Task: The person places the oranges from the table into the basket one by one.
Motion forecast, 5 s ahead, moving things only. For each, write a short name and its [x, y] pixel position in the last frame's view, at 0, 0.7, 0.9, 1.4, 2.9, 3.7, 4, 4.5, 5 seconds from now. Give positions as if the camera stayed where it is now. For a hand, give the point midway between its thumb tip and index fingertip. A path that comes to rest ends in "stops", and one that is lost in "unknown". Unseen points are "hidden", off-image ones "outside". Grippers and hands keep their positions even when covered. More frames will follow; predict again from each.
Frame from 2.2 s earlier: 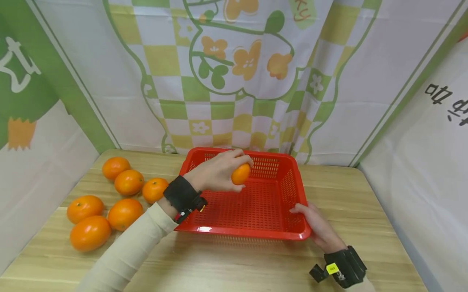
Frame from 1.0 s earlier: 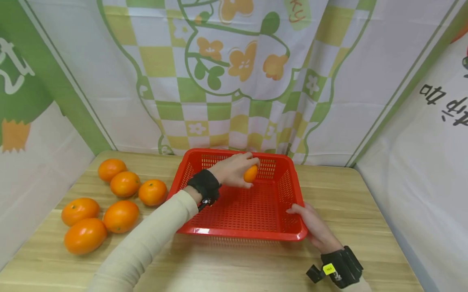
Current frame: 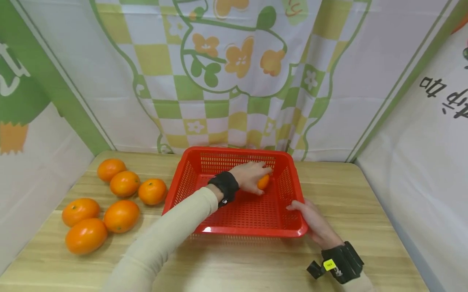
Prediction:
left hand: [261, 182] [269, 185] [270, 186] [269, 186] [270, 186] [271, 185] stops

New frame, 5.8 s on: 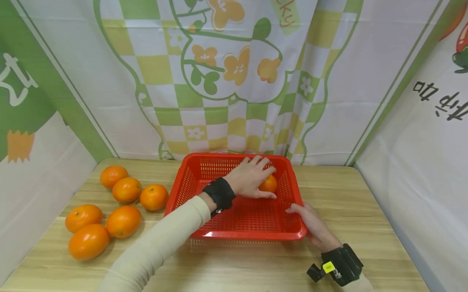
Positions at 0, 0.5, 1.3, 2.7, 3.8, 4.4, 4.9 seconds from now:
left hand: [268, 182] [264, 182] [263, 188] [233, 181] [209, 180] [190, 176] [180, 176]

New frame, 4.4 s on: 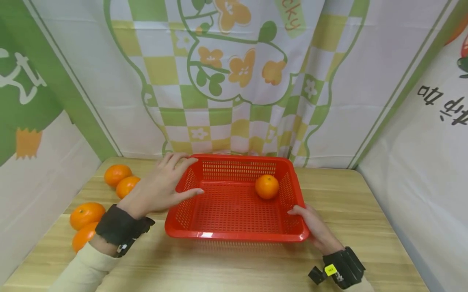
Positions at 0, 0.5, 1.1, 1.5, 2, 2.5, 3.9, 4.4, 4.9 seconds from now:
orange: [127, 219] [127, 219] [127, 219] [127, 219] [127, 219] [127, 219] [133, 222] stops
left hand: [194, 176] [184, 175] [167, 181] [154, 188] [138, 200] [137, 209] [147, 219] stops

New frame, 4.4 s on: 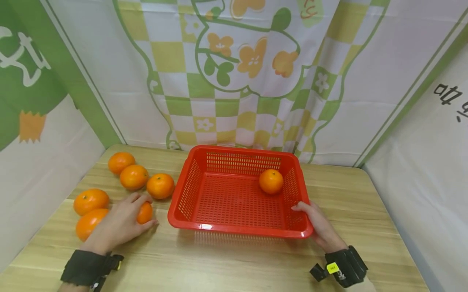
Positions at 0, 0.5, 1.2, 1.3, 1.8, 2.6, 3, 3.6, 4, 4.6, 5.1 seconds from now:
orange: [138, 213] [140, 213] [140, 210] [140, 210] [141, 207] [142, 203] [144, 201] [152, 197] [161, 194] [172, 191] [178, 191]
left hand: [152, 210] [150, 209] [150, 208] [150, 208] [151, 205] [152, 200] [155, 198] [164, 195] [170, 191] [182, 190] [187, 190]

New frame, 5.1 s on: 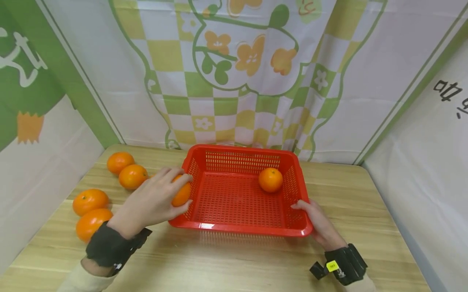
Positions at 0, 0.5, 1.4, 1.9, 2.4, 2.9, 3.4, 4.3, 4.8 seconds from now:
orange: [176, 191] [181, 187] [193, 181] [197, 179] [204, 177] [209, 176] [217, 176] [231, 175] [240, 180]
left hand: [185, 189] [191, 186] [201, 182] [206, 179] [213, 178] [217, 178] [223, 178] [236, 179] [245, 184]

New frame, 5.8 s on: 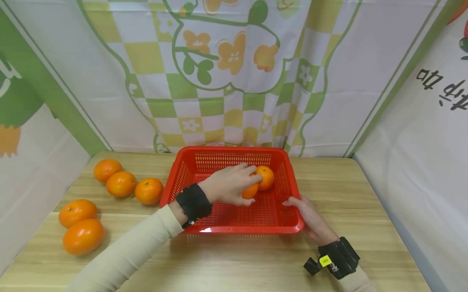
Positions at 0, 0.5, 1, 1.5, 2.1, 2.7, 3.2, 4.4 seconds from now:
orange: [246, 186] [254, 193] [258, 201] [264, 208] [267, 208] stops
left hand: [251, 190] [257, 198] [260, 205] [268, 212] [271, 213] [272, 210] [272, 211] [271, 205]

